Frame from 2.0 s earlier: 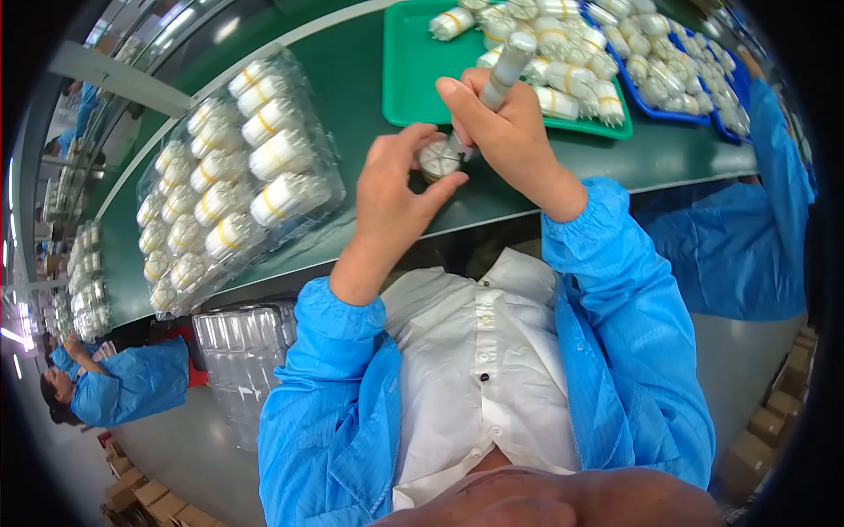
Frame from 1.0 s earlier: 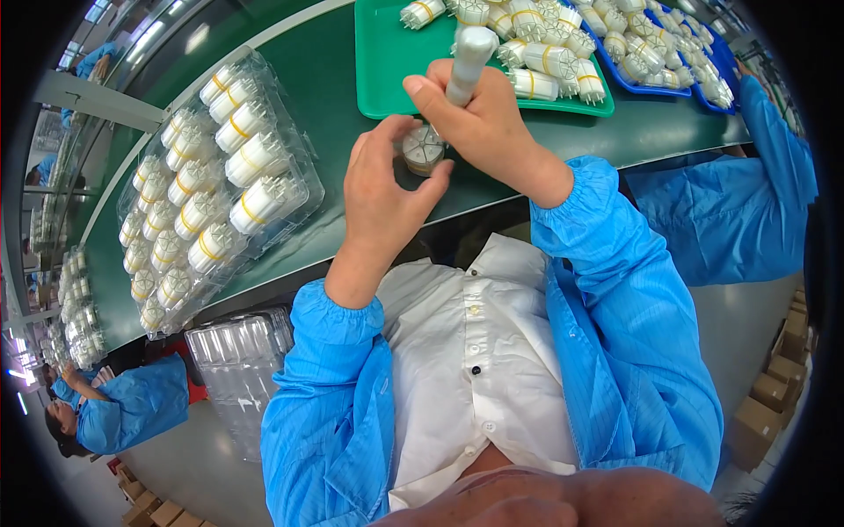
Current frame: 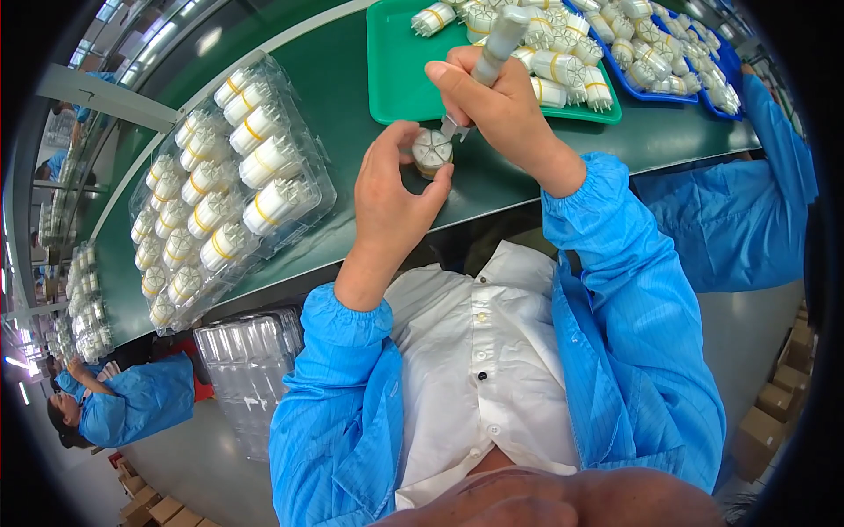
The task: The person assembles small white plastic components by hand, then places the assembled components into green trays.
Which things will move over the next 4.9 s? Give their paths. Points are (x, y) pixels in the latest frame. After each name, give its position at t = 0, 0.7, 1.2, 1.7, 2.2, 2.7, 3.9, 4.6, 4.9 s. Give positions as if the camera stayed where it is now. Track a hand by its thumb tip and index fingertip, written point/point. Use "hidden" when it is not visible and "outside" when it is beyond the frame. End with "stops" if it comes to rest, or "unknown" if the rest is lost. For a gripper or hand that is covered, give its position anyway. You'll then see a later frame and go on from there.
white pen-shaped hand tool: (487, 69) (475, 71) (482, 76) (488, 80) (487, 145) (496, 144) (430, 286) (314, 359) (317, 373)
white banded cylindrical component: (433, 153) (435, 155) (434, 153) (418, 155) (105, 191) hidden hidden hidden hidden
clear plastic blister tray: (245, 379) (245, 379) (245, 379) (245, 379) (245, 379) (245, 379) (255, 408) (222, 438) hidden
left hand: (446, 170)/(415, 128) (443, 172)/(412, 120) (442, 173)/(411, 123) (437, 176)/(417, 134) (115, 187)/(104, 173) (125, 185)/(130, 178) (289, 363)/(275, 353) (226, 419)/(210, 411) (154, 515)/(131, 511)

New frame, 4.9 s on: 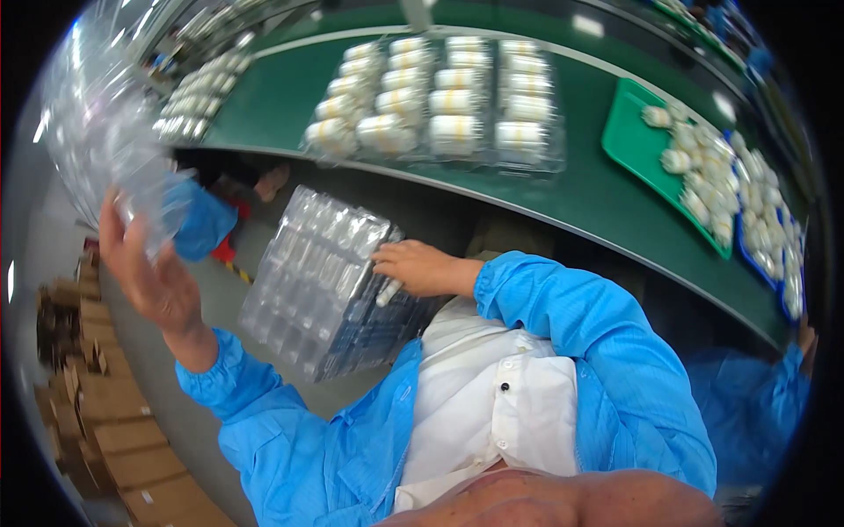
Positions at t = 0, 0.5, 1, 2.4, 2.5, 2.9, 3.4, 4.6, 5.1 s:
white pen-shaped hand tool: (390, 290) (542, 310) (673, 226) (695, 185) (693, 184) (707, 185) stops
clear plastic blister tray: (108, 132) (468, 86) (479, 91) stops
white banded cylindrical component: (675, 161) (675, 161) (675, 161) (641, 203) stops
left hand: (151, 232)/(130, 200) (478, 136)/(509, 116) (678, 191)/(687, 170) (643, 224)/(650, 189) (642, 223)/(649, 188) (638, 219)/(647, 187) (638, 217)/(643, 174) (636, 217)/(641, 169) (633, 211)/(641, 166)
right hand: (401, 279)/(379, 270) (526, 297)/(539, 284) (652, 212)/(660, 223) (672, 167)/(672, 193) (671, 166)/(671, 192) (687, 162)/(684, 190) stops

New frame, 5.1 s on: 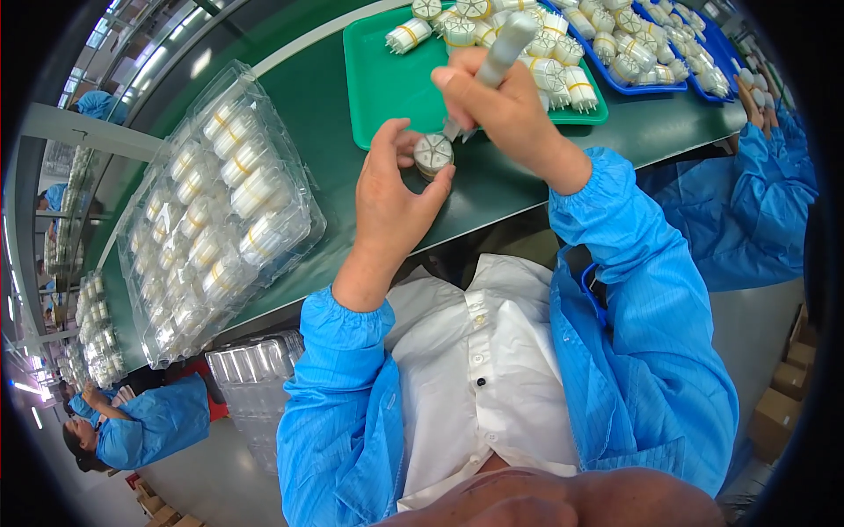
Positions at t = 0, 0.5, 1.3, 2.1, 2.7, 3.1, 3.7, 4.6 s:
white pen-shaped hand tool: (492, 71) (472, 79) (505, 75) (531, 144) (562, 125) (496, 121) (515, 96) (468, 106)
white banded cylindrical component: (433, 155) (437, 155) (430, 158) (253, 218) stops
white banded cylindrical component: hidden hidden (453, 39) (469, 30) (442, 175) (439, 179) stops
left hand: (440, 171)/(405, 120) (443, 177)/(414, 124) (445, 179)/(424, 133) (475, 61)/(453, 34) (459, 188)/(432, 155) (467, 192)/(428, 166) (454, 183)/(431, 155) (453, 183)/(426, 135)
right hand: (436, 79)/(466, 110) (428, 85)/(462, 112) (454, 77)/(478, 109) (482, 135)/(504, 149) (508, 104)/(522, 140) (440, 120)/(472, 153) (453, 97)/(476, 130) (419, 112)/(457, 137)

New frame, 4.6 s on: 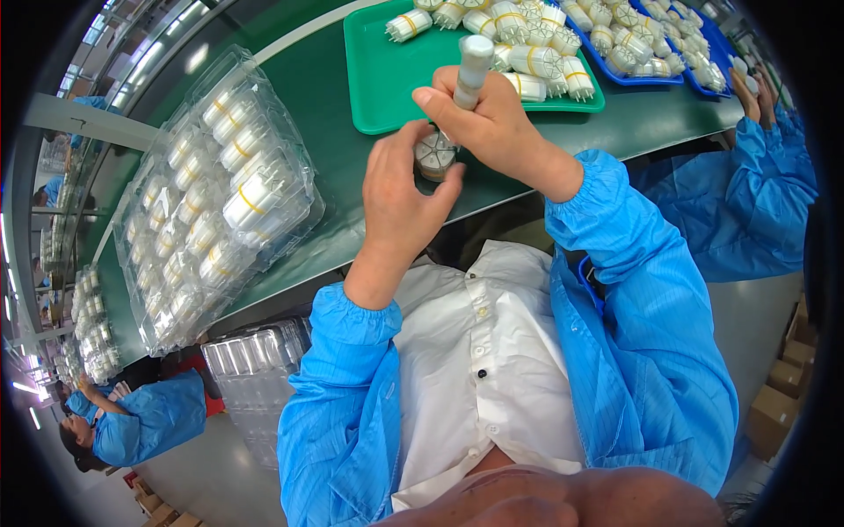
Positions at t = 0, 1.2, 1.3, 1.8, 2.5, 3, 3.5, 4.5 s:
white pen-shaped hand tool: (467, 88) (462, 84) (471, 80) (470, 85) (461, 69) (455, 72) (513, 126) (520, 144)
white banded cylindrical component: (434, 154) (432, 156) (428, 157) (432, 153) (433, 152) (430, 153) (256, 137) (219, 177)
left hand: (451, 166)/(425, 118) (447, 167)/(409, 121) (443, 169)/(403, 124) (445, 169)/(413, 124) (447, 171)/(412, 124) (443, 168)/(408, 122) (276, 159)/(242, 109) (405, 35)/(399, 2)
right hand: (419, 93)/(455, 119) (415, 96)/(454, 120) (422, 86)/(458, 116) (421, 92)/(457, 117) (415, 81)/(455, 108) (410, 84)/(451, 107) (465, 114)/(486, 137) (470, 130)/(497, 148)

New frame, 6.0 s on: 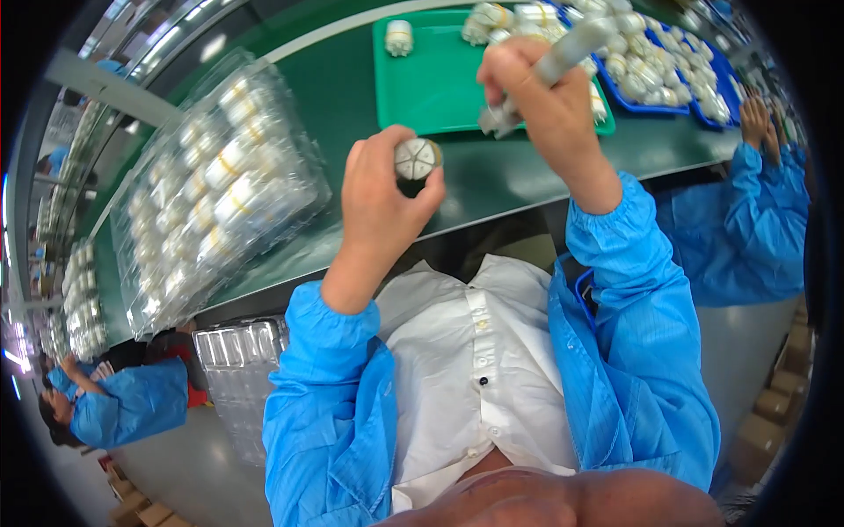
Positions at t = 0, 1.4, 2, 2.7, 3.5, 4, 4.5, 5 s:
white pen-shaped hand tool: (547, 70) (493, 112) (488, 109) (482, 120) (481, 118) (485, 109) (465, 129) (453, 126)
white banded cylindrical component: (415, 161) (447, 169) (445, 167) (443, 175) (442, 175) (438, 176) (436, 179) (431, 177)
left hand: (437, 173)/(419, 137) (463, 185)/(440, 152) (454, 180)/(439, 147) (460, 194)/(438, 153) (455, 200)/(432, 150) (450, 199)/(419, 151) (446, 198)/(420, 153) (441, 199)/(412, 148)
right hand: (478, 65)/(481, 91) (446, 113)/(480, 142) (438, 114)/(468, 138) (429, 123)/(463, 144) (427, 121)/(461, 142) (426, 114)/(461, 136) (417, 130)/(452, 146) (405, 133)/(445, 143)

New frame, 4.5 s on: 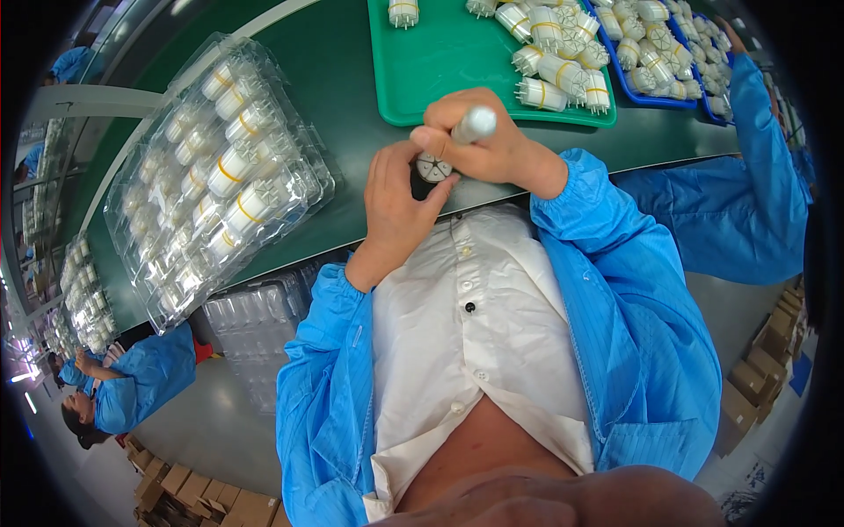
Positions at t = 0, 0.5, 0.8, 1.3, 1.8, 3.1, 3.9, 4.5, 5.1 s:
white pen-shaped hand tool: (466, 132) (454, 127) (473, 104) (460, 123) (531, 114) (511, 120) (509, 110) (503, 107) (483, 108)
white banded cylindrical component: (434, 166) (429, 165) (430, 163) (430, 164) (212, 132) stops
white banded cylindrical component: (404, 12) (404, 12) (404, 12) (404, 12) (404, 12) (439, 155) stops
left hand: (443, 180)/(419, 141) (438, 182)/(411, 136) (438, 181)/(405, 138) (431, 185)/(410, 146) (220, 142)/(206, 112) (460, 172)/(436, 138) (451, 169)/(436, 133) (448, 169)/(428, 127) (443, 167)/(425, 134)
right hand: (419, 134)/(452, 145) (407, 134)/(445, 141) (413, 116)/(452, 130) (407, 137)/(442, 146) (477, 96)/(493, 127) (459, 107)/(475, 138) (452, 100)/(475, 131) (446, 101)/(472, 124) (435, 103)/(464, 127)

